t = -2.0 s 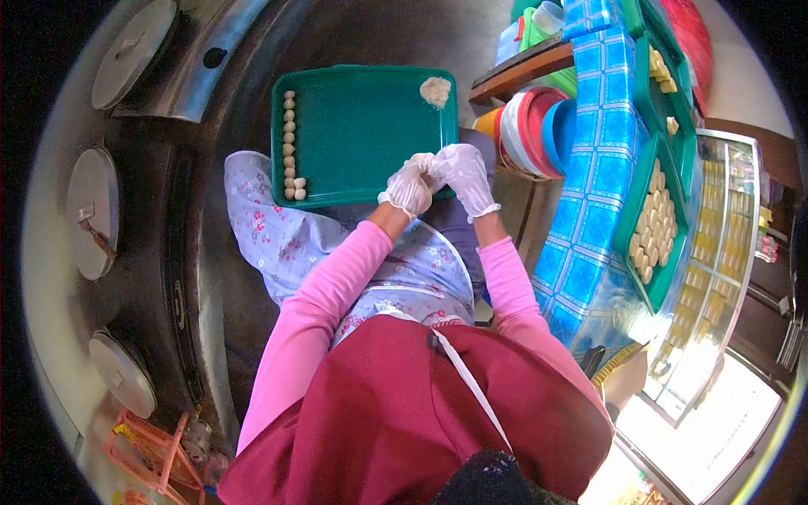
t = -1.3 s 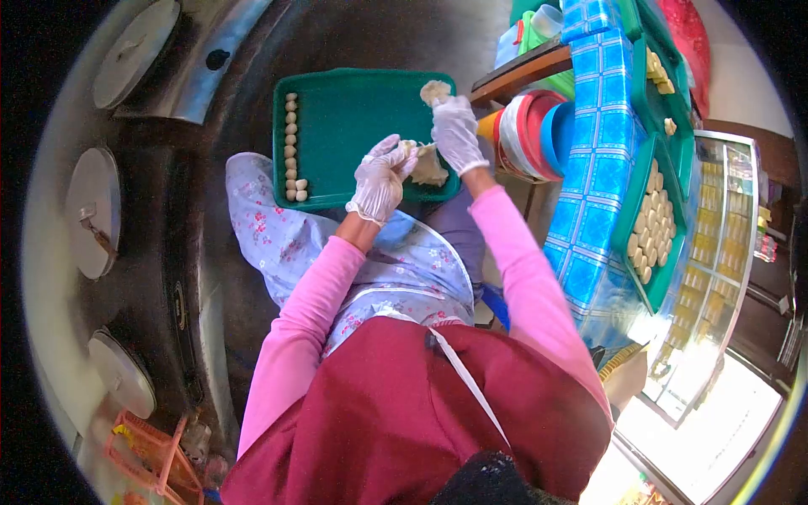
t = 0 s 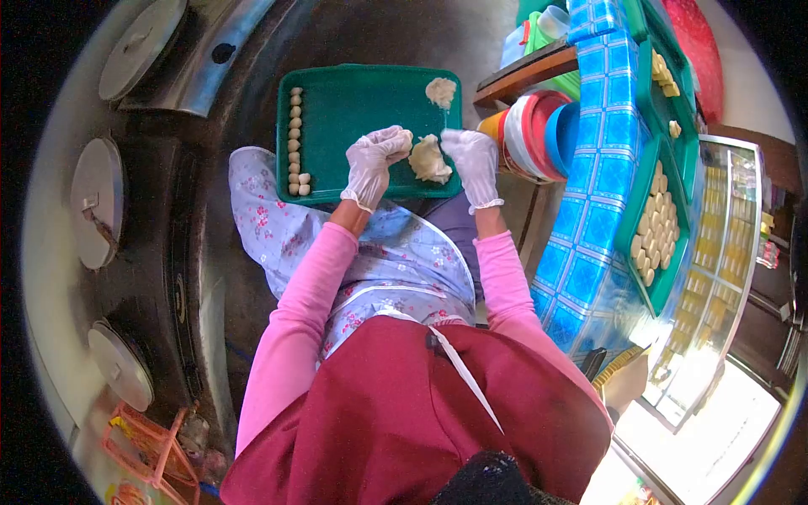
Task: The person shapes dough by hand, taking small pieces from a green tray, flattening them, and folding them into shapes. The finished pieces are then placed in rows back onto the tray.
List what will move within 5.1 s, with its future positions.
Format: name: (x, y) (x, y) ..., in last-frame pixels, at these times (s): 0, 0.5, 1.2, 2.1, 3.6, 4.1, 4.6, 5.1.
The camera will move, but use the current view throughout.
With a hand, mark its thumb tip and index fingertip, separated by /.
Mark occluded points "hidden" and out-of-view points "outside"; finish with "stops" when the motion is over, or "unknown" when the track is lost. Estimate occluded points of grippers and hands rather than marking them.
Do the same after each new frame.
small dough ball: (404, 136) (430, 153) (424, 151) (475, 148) (448, 145) (393, 139) (311, 138) (307, 156)
left hand: (401, 135)/(400, 130) (431, 153)/(432, 146) (421, 152)/(420, 144) (465, 145)/(461, 130) (447, 152)/(458, 135) (387, 143)/(385, 132) (220, 176)/(225, 164) (306, 142)/(316, 140)
right hand: (441, 151)/(442, 151) (461, 155)/(458, 156) (431, 150)/(429, 145) (497, 158)/(490, 150) (459, 158)/(458, 144) (397, 134)/(393, 131) (310, 139)/(307, 136) (387, 131)/(378, 120)

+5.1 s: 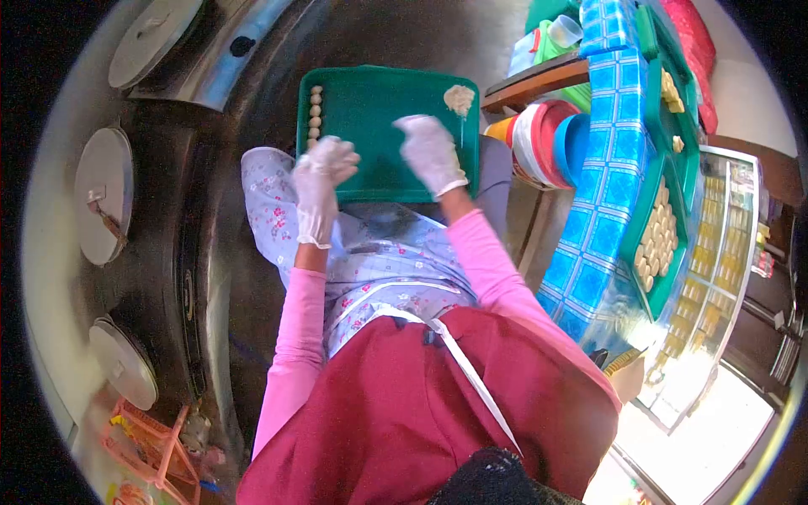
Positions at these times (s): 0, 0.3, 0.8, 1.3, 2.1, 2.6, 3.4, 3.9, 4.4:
small dough ball: hidden hidden hidden (427, 142) (411, 135) (409, 149) (439, 157) (418, 159) (421, 155)
left hand: (331, 144)/(339, 142) (444, 164)/(455, 167) (446, 155)/(452, 154) (418, 144)/(420, 133) (399, 133)/(398, 128) (406, 144)/(405, 138) (435, 160)/(435, 148) (417, 156)/(412, 149) (418, 155)/(408, 144)
right hand: (408, 137)/(400, 125) (449, 156)/(446, 152) (459, 177)/(466, 174) (454, 125)/(456, 123) (422, 140)/(418, 127) (459, 161)/(465, 165) (451, 158)/(449, 151) (424, 156)/(421, 150) (429, 153)/(430, 146)

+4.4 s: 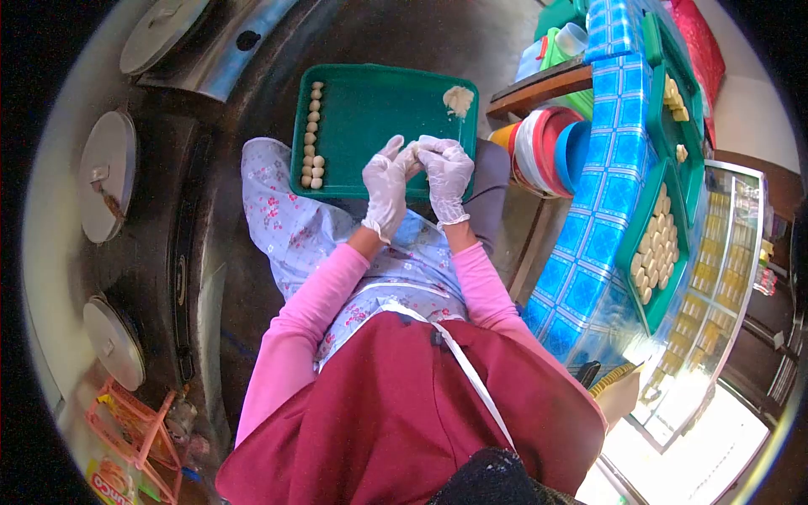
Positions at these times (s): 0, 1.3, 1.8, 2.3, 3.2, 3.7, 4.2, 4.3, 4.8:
small dough ball: (414, 151) (416, 163) (401, 157) (334, 148) (319, 151) stops
small dough ball: hidden hidden hidden hidden hidden (447, 164) (359, 170) (369, 170) (409, 150)
left hand: (411, 152)/(403, 141) (416, 166)/(416, 154) (403, 159)/(402, 150) (299, 138)/(313, 139) (449, 160)/(460, 159) (446, 164)/(457, 168) (349, 156)/(358, 154) (358, 155)/(368, 153) (407, 142)/(409, 140)
right hand: (422, 151)/(424, 144) (421, 168)/(422, 161) (453, 179)/(457, 179) (340, 146)/(337, 141) (453, 156)/(458, 155) (460, 149)/(456, 147) (419, 118)/(419, 120) (432, 123)/(432, 125) (452, 129)/(447, 125)

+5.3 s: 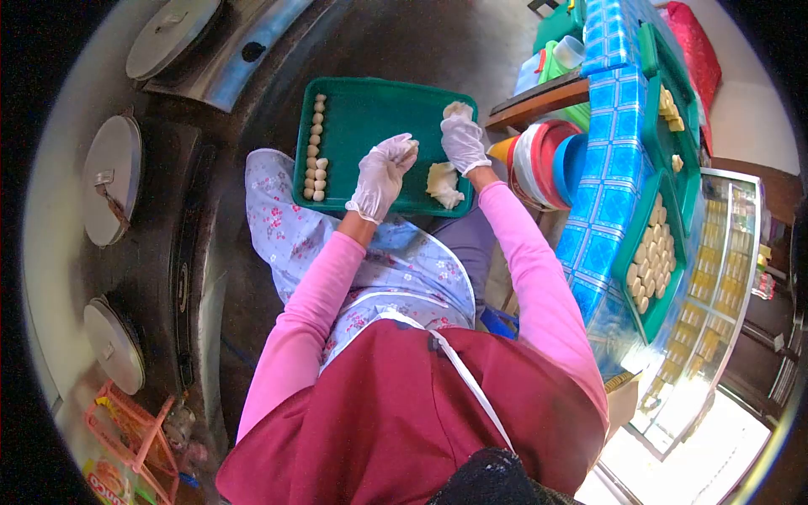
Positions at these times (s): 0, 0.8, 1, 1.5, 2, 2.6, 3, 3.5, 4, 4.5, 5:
small dough ball: (407, 149) (426, 155) (435, 172) (448, 175) (439, 172) (428, 172) (421, 173) (431, 173) (412, 173) (443, 179) (437, 174)
left hand: (403, 143)/(404, 135) (421, 157)/(423, 152) (432, 167)/(439, 165) (449, 184)/(452, 176) (436, 173)/(441, 168) (418, 163)/(421, 160) (415, 167)/(410, 159) (419, 167)/(425, 163) (416, 170)/(411, 165) (446, 180)/(448, 179) (434, 176)/(437, 170)
right hand: (452, 127)/(452, 127) (439, 164)/(436, 152) (459, 195)/(461, 194) (475, 186)/(470, 183) (444, 169)/(442, 164) (437, 172)/(435, 163) (433, 164)/(431, 159) (432, 172)/(430, 167) (454, 176)/(450, 173) (464, 188)/(466, 185) (446, 179)/(445, 174)

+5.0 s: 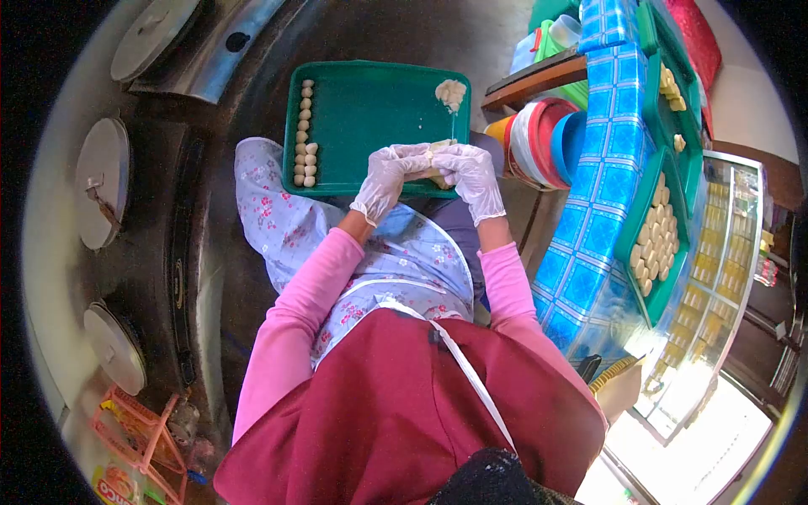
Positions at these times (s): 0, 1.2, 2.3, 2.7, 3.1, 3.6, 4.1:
small dough ball: (429, 154) (441, 160) (412, 144) (349, 138) (309, 139) stops
large lump of pale dough: (441, 172) (441, 172) (441, 172) (441, 172) (441, 172) (421, 166) (438, 159)
left hand: (426, 156)/(430, 149) (435, 159)/(444, 150) (412, 167)/(390, 133) (345, 158)/(322, 133) (265, 172)/(252, 161) (406, 164)/(414, 162) (441, 151)/(447, 147)
right hand: (439, 159)/(438, 154) (450, 161)/(449, 160) (422, 142)/(420, 137) (351, 130)/(353, 120) (311, 136)/(311, 134) (441, 144)/(438, 139) (445, 170)/(453, 169)

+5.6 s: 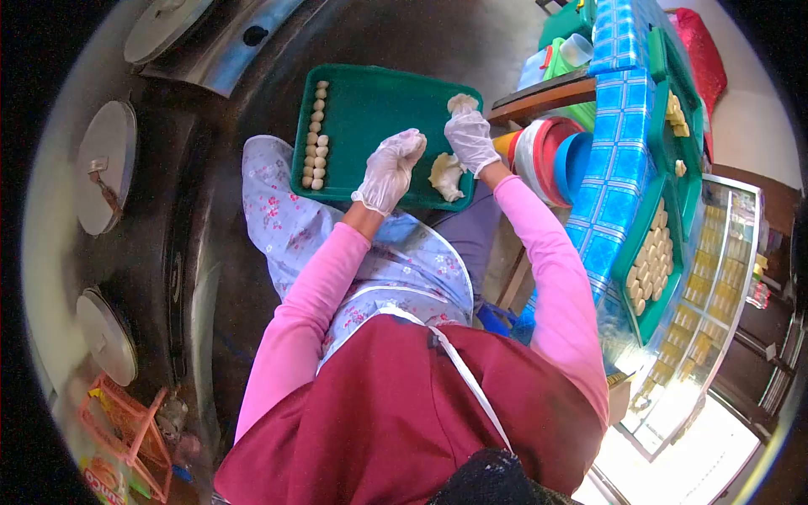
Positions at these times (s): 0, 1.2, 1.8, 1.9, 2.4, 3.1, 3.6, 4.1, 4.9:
small dough ball: (415, 141) (438, 165) (449, 166) (441, 161) (422, 158) (422, 156) (392, 150) (328, 128) (325, 129)
left hand: (409, 140)/(410, 131) (439, 161)/(442, 158) (444, 165)/(447, 157) (438, 163)/(439, 153) (417, 156)/(419, 150) (411, 158)/(410, 149) (396, 157)/(390, 145) (320, 173)/(304, 156) (450, 168)/(464, 169)
right hand: (459, 121)/(462, 117) (452, 185)/(455, 188) (463, 167)/(462, 155) (451, 166)/(451, 156) (432, 166)/(431, 158) (432, 153)/(430, 146) (397, 151)/(395, 146) (329, 123)/(326, 121) (451, 162)/(456, 162)

